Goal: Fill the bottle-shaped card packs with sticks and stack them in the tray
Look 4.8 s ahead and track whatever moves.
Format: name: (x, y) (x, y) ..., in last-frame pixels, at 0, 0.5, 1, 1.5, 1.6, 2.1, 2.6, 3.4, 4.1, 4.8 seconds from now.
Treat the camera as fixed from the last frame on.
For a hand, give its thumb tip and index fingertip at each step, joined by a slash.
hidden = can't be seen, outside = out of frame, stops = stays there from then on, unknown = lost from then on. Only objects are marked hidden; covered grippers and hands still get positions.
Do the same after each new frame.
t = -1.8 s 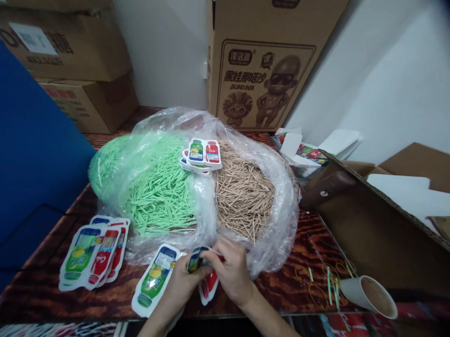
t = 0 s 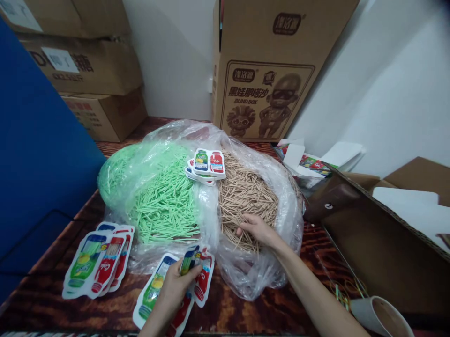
green and red bottle-shaped card pack: (198, 272) (194, 271) (191, 273) (191, 275) (190, 273) (187, 273) (185, 273) (168, 254) (171, 263) (176, 264)
bunch of brown sticks: (246, 227) (248, 224) (249, 228) (251, 227) (251, 224) (242, 230) (243, 231) (213, 265) (215, 278) (243, 235)
left hand: (204, 266)/(199, 269) (199, 267)/(195, 269) (197, 267)/(193, 270) (197, 268)/(193, 273) (196, 269)/(192, 272) (193, 268)/(190, 272) (189, 270)/(186, 269) (180, 251)/(180, 250) (176, 262)/(171, 260) (179, 263)/(176, 262)
right hand: (240, 225)/(240, 231) (240, 218)/(241, 220) (240, 223)/(244, 226) (248, 224)/(246, 211) (249, 221)/(248, 206) (238, 225)/(236, 231) (237, 229)/(239, 235) (204, 271)/(204, 276) (208, 279)/(203, 287) (243, 236)/(237, 239)

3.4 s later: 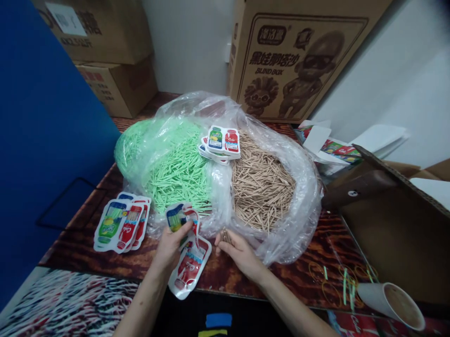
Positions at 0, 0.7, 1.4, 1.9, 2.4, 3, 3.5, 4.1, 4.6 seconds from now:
green and red bottle-shaped card pack: (183, 224) (186, 233) (190, 234) (187, 234) (184, 236) (186, 235) (196, 238) (218, 244) (219, 247)
bunch of brown sticks: (226, 238) (227, 249) (255, 215) (257, 214) (226, 244) (234, 239) (239, 235) (249, 225) (256, 217)
left hand: (194, 223)/(194, 222) (190, 232)/(185, 230) (193, 233)/(190, 232) (192, 232)/(188, 229) (188, 234)/(185, 232) (192, 234)/(188, 230) (201, 236)/(199, 233) (221, 241)/(218, 244) (222, 243)/(220, 244)
right hand: (217, 242)/(217, 246) (220, 249)/(215, 255) (255, 216)/(249, 218) (255, 205)/(254, 202) (219, 243)/(214, 249) (227, 237)/(220, 240) (232, 233)/(225, 235) (243, 222)/(237, 224) (254, 212)/(249, 208)

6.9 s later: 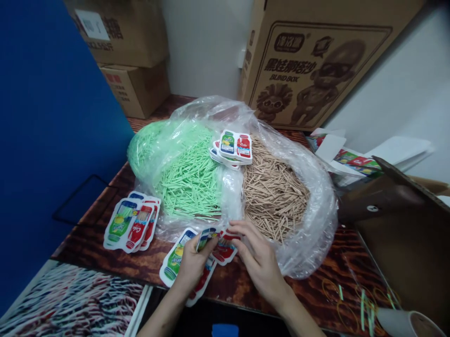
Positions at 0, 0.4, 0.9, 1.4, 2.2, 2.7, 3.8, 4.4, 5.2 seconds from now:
green and red bottle-shaped card pack: (219, 245) (167, 243) (125, 218) stops
bunch of green sticks: hidden hidden hidden hidden (203, 202) (208, 215) (228, 257) (231, 254) (233, 251)
left hand: (218, 239)/(218, 238) (164, 237)/(161, 234) (123, 210)/(108, 199) (112, 210)/(100, 201) (201, 183)/(203, 180) (198, 180)/(197, 169) (187, 247)/(181, 235) (182, 242)/(182, 245) (182, 240)/(186, 239)
right hand: (235, 240)/(226, 236) (217, 242)/(210, 233) (202, 209)/(201, 208) (199, 214)/(199, 207) (201, 203)/(202, 209) (200, 209)/(202, 215) (223, 257)/(217, 261) (225, 253)/(219, 259) (227, 251)/(221, 256)

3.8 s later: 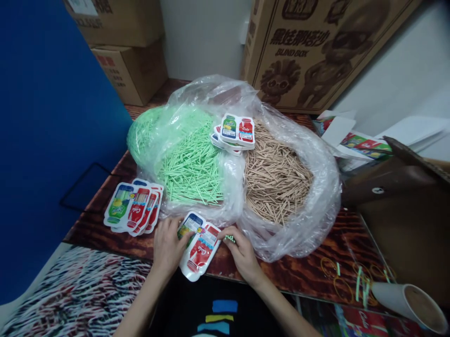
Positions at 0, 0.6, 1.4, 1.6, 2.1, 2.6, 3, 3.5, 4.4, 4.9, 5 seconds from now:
green and red bottle-shaped card pack: (197, 244) (196, 242) (197, 243) (213, 252) (222, 246) (233, 229) (219, 230) (228, 241) (220, 237) (213, 239) (214, 241)
bunch of green sticks: (230, 239) (233, 236) (235, 233) (248, 214) (236, 203) (228, 215) hidden hidden hidden hidden hidden
left hand: (190, 230)/(184, 220) (185, 226)/(186, 229) (185, 223)/(189, 222) (205, 228)/(210, 229) (215, 222)/(219, 224) (222, 227)/(222, 215) (218, 228)/(217, 234) (231, 234)/(228, 233) (226, 229)/(222, 231) (220, 231)/(217, 232) (221, 232)/(218, 232)
right hand: (225, 239)/(220, 242) (227, 235)/(221, 240) (229, 233)/(223, 237) (241, 213)/(236, 216) (227, 206)/(221, 207) (238, 217)/(226, 211) (230, 226)/(235, 238) (237, 226)/(242, 240) (274, 212)/(281, 217) (284, 209)/(287, 217) (275, 210)/(285, 216)

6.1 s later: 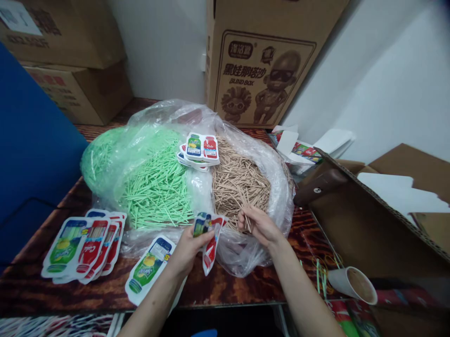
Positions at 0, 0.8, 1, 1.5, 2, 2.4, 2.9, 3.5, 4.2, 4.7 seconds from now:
green and red bottle-shaped card pack: (208, 236) (226, 210) (227, 213) (185, 215) (161, 237) (167, 246) (191, 258) (191, 261) (191, 255) (186, 259)
bunch of brown sticks: (246, 219) (231, 238) (230, 241) (213, 251) (205, 258) (244, 221) (230, 228) (219, 240) (203, 220) (200, 237)
left hand: (216, 232)/(214, 229) (231, 216)/(232, 212) (232, 219)/(233, 215) (194, 213)/(192, 211) (169, 236)/(167, 236) (177, 243)/(174, 240) (191, 250)/(190, 252) (192, 259)/(191, 263) (193, 253)/(193, 256) unknown
right hand: (243, 208)/(244, 216) (230, 218)/(221, 231) (224, 226)/(220, 232) (206, 253)/(203, 258) (199, 260)/(194, 265) (240, 217)/(234, 214) (226, 228)/(218, 226) (215, 236)/(206, 234) (207, 205)/(204, 208) (201, 227)/(200, 231)

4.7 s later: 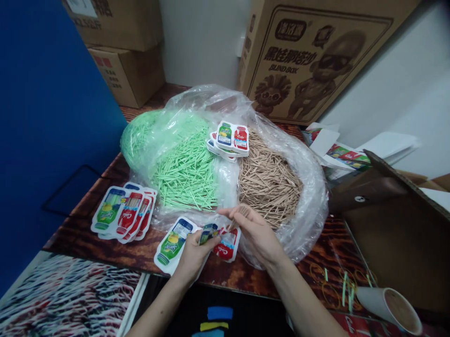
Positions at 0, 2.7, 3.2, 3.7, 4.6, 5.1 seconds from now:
green and red bottle-shaped card pack: (219, 241) (120, 212) stops
bunch of green sticks: hidden hidden hidden (202, 185) (216, 173) (223, 233)
right hand: (234, 214)/(231, 217) (206, 207)/(200, 211) (198, 205)/(196, 202) (201, 178)/(201, 181) (214, 174)/(212, 177) (218, 232)/(215, 221)

